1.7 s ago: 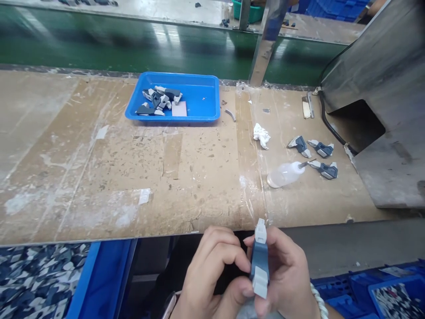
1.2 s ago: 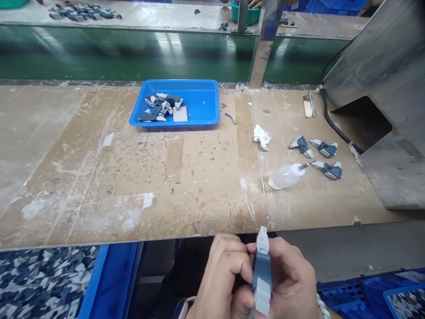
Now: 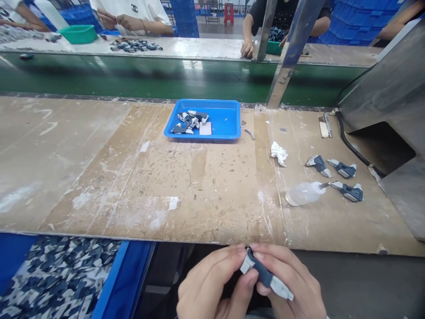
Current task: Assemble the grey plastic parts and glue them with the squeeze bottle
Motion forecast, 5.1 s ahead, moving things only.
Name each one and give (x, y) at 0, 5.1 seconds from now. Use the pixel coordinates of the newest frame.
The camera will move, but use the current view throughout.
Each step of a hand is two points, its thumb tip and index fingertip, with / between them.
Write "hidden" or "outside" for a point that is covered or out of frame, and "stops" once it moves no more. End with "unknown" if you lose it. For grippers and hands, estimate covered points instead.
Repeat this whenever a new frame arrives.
grey and white plastic part: (349, 191) (311, 262)
right hand: (258, 284)/(254, 263) (340, 241)/(292, 249)

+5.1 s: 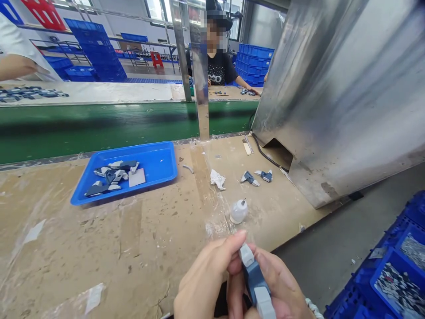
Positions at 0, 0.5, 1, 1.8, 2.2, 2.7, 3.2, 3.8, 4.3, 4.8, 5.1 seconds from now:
grey and white plastic part: (256, 282) (231, 283) (211, 286) (184, 263) (189, 261) (190, 264) (190, 265) (191, 264) (192, 266) (204, 277) (204, 273)
translucent squeeze bottle: (239, 211) (239, 211) (239, 211) (240, 215) (241, 231) (253, 227) (244, 237) (228, 252) (238, 242) (247, 232) (247, 236)
right hand: (253, 257)/(228, 286) (225, 303)/(228, 276) (214, 294)/(205, 280) (234, 225)/(246, 195) (240, 242)/(246, 223) (259, 228)/(252, 221) unknown

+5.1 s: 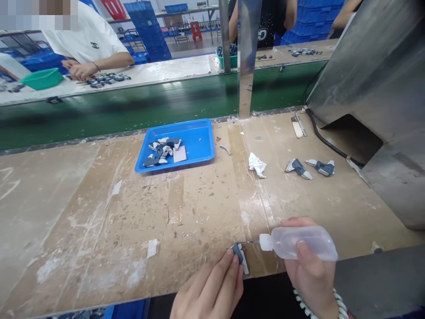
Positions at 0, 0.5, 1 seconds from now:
grey and white plastic part: (239, 258) (235, 251) (234, 251)
translucent squeeze bottle: (299, 243) (293, 247) (287, 252)
left hand: (236, 271)/(240, 263) (225, 255)/(230, 262) (227, 252)/(231, 262)
right hand: (288, 241)/(282, 229) (275, 242)/(279, 238) (270, 252)/(271, 242)

